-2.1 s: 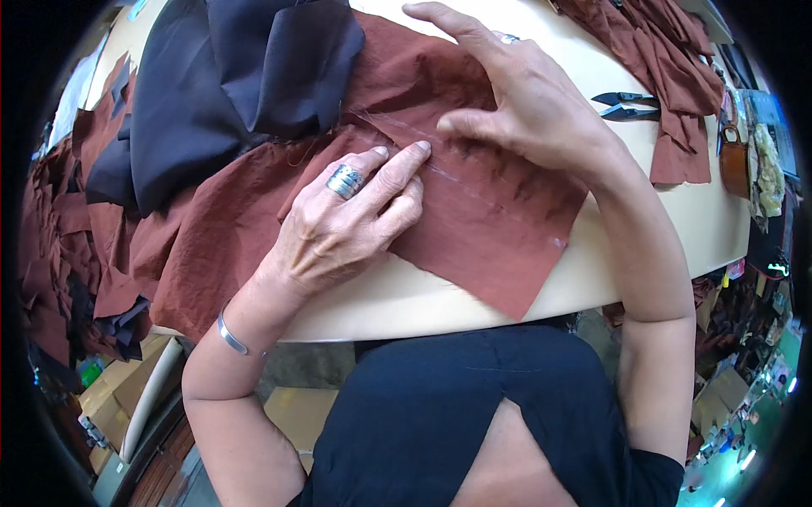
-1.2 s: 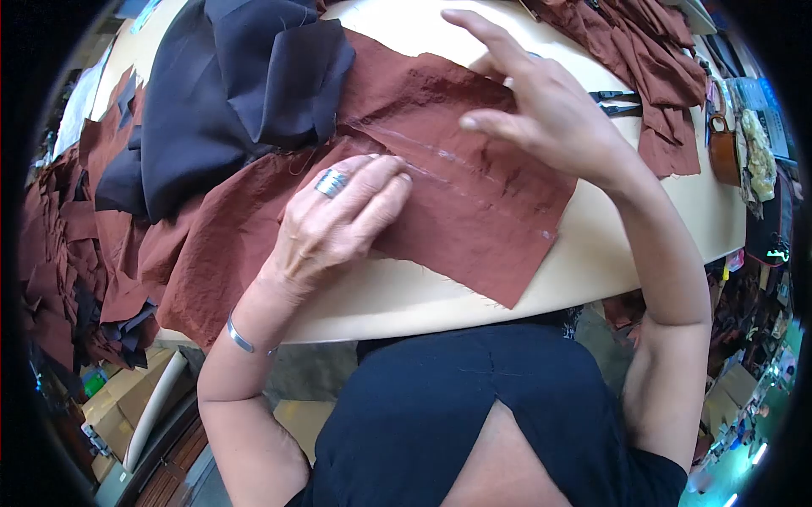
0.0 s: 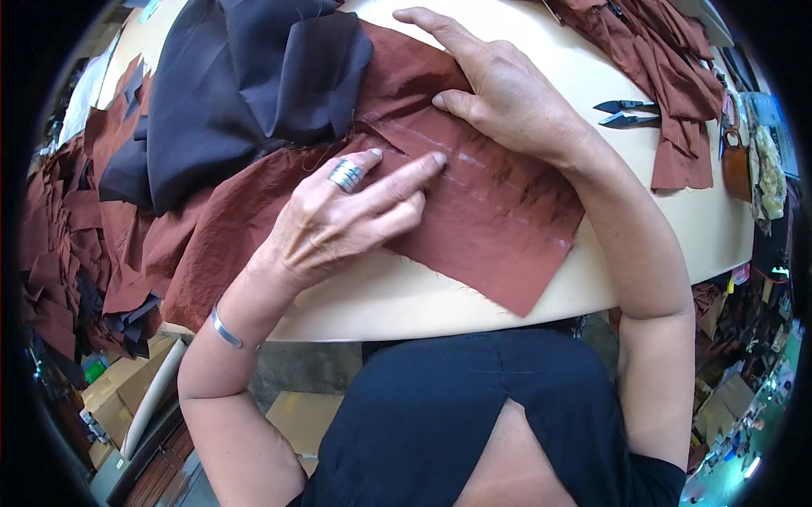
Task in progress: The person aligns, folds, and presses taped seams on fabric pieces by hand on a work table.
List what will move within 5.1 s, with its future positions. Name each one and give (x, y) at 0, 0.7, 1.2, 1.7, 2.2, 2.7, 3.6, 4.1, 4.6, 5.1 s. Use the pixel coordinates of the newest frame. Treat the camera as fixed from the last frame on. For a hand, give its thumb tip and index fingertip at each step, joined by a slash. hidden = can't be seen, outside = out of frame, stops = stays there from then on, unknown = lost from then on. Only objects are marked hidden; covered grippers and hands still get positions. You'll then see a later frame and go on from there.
rust-brown garment piece with dark lining: (336, 150) (331, 150) (330, 147) (330, 150) (324, 139) (322, 142) (305, 158) (312, 157) (329, 155) (344, 150)
left hand: (385, 205)/(402, 194) (373, 204)/(399, 190) (355, 197)/(379, 168) (370, 197)/(387, 178) (360, 193)/(376, 163) (364, 196)/(380, 175) (324, 121)/(312, 102) (318, 111)/(312, 100) (332, 128)/(331, 106) (338, 145)/(352, 115)
right hand: (448, 92)/(412, 12) (443, 92)/(402, 7) (421, 86)/(391, 5) (423, 84)/(392, 1) (409, 83)/outside (415, 58)/outside (399, 174)/(362, 159) (396, 172)/(357, 157) (387, 169)/(365, 147) (555, 280)/(531, 255)

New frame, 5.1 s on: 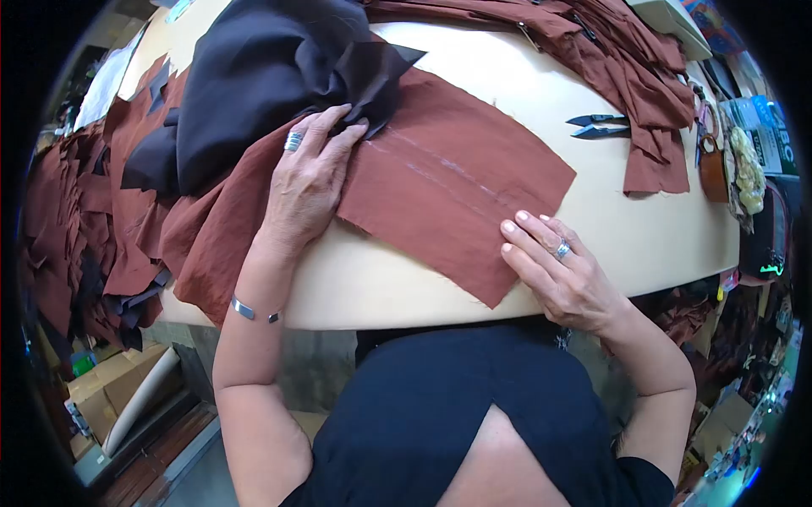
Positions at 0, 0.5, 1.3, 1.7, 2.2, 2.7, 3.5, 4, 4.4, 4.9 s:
rust-brown garment piece with dark lining: (353, 152) (371, 149) (322, 146) (320, 153) (331, 139) (357, 194) (389, 223) (373, 194) stops
left hand: (347, 150)/(360, 125) (376, 179)/(368, 130) (332, 161)/(354, 183) (356, 175)/(373, 181) (394, 186)/(392, 177) (405, 309)/(396, 217) (380, 189)/(386, 184) (404, 226)/(406, 210) (413, 211)/(419, 202) (413, 202)/(417, 196)
right hand: (533, 272)/(509, 247) (532, 247)/(507, 226) (448, 41)/(439, 18) (443, 30)/(428, 5) outside (618, 279)/(580, 234) (477, 238)/(453, 201) (452, 204)/(423, 184) (468, 192)/(430, 153) (469, 187)/(432, 149)

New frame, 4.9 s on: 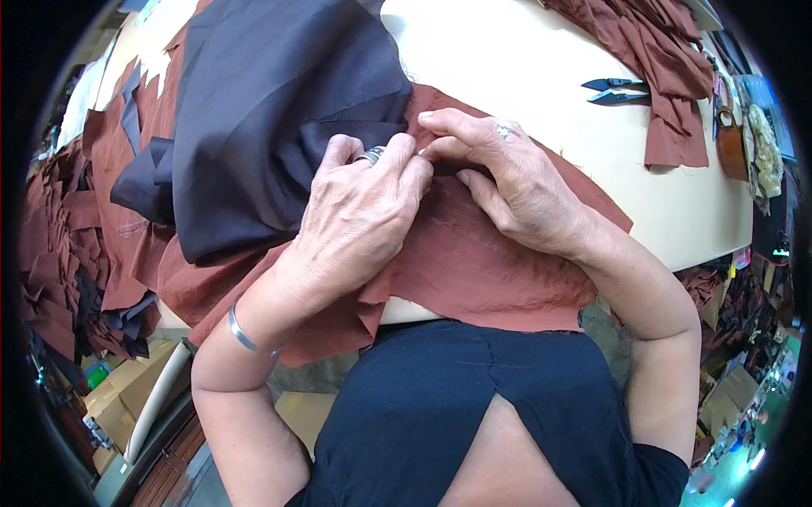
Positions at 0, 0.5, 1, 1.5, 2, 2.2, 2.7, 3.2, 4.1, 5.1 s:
rust-brown garment piece with dark lining: (368, 177) (372, 175) (366, 179) (365, 181) (367, 180) (365, 179) (369, 177) (365, 173) (376, 177) (332, 194)
left hand: (409, 183)/(413, 176) (406, 197)/(407, 186) (402, 248)/(414, 214) (410, 256)/(422, 207) (409, 253)/(428, 207) (410, 253)/(426, 205) (411, 252)/(428, 200) (410, 247)/(416, 195) (404, 239)/(411, 190) (494, 289)/(521, 257)
right hand: (475, 162)/(427, 121) (467, 169)/(423, 123) (462, 154)/(429, 90) (444, 153)/(393, 55) (443, 158)/(372, 87) (444, 155)/(372, 90) (445, 157)/(379, 93) (457, 245)/(412, 214) (466, 257)/(424, 218) (207, 139)/(134, 112)

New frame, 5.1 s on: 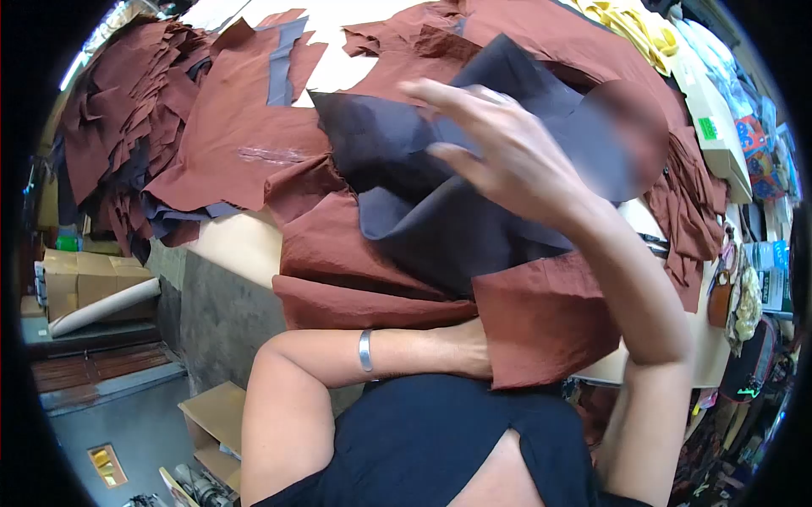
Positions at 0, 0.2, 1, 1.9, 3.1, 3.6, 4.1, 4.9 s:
rust-brown garment piece with dark lining: (438, 234) (447, 219) (432, 167) (500, 203) (509, 196) stops
left hand: (523, 351)/(549, 334) (505, 346)/(527, 337) (291, 40)/(313, 29) (512, 196)/(526, 175) (555, 274)/(559, 265) (552, 261)/(562, 261) (569, 271)/(582, 275) (551, 257)/(560, 253)
right hand: (439, 149)/(415, 86) (359, 143)/(348, 93) (574, 307)/(603, 252) (585, 222)/(592, 178) (587, 222)/(587, 184) (581, 220)/(581, 185) (578, 222)/(581, 183) (585, 220)/(578, 184)

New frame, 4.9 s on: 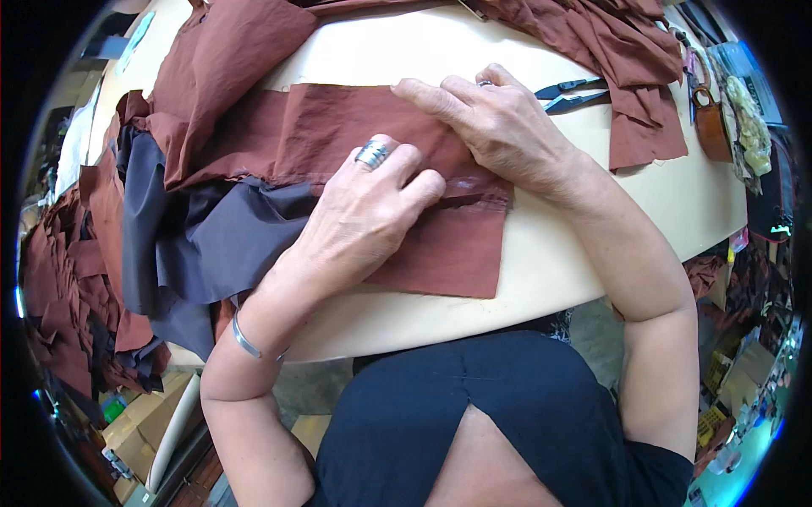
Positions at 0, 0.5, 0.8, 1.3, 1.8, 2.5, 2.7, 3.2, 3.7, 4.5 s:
rust-brown garment piece with dark lining: (302, 180) (300, 182) (280, 177) (277, 184) (277, 183) (276, 176) (271, 171) (265, 166) (262, 160) (277, 176)
left hand: (417, 200)/(426, 188) (390, 220)/(414, 178) (383, 209)/(411, 186) (386, 214)/(400, 196) (374, 208)/(380, 195) (367, 206)/(374, 192) (352, 199)/(365, 183) (336, 200)/(346, 184) (317, 193)/(328, 178) (288, 185)/(268, 159)
right hand: (446, 118)/(394, 86) (447, 122)/(397, 88) (447, 121)/(396, 91) (453, 131)/(391, 96) (462, 135)/(405, 98) (468, 121)/(427, 88) (468, 117)/(427, 82) (468, 113)/(429, 76) (469, 114)/(431, 78) (443, 109)/(408, 77)

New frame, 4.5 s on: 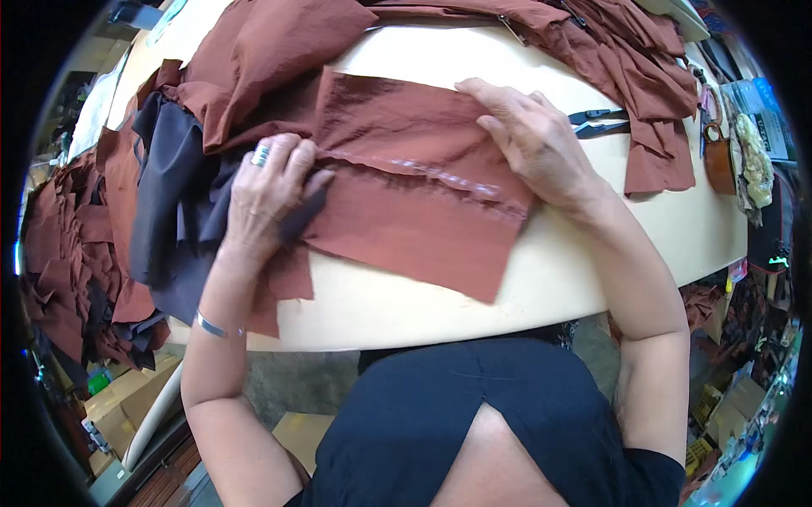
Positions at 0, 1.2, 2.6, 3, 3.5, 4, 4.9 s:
left hand: (325, 174)/(309, 145) (448, 228)/(474, 207) (459, 272)/(485, 245) (465, 277)/(493, 257) (432, 251)/(452, 223) (429, 260)/(459, 243) (417, 246)/(439, 225)
right hand: (485, 122)/(459, 88) (492, 156)/(464, 96) (495, 156)/(464, 107) (496, 157)/(462, 109) (487, 146)/(464, 88) (492, 150)/(461, 95) (470, 134)/(435, 82)

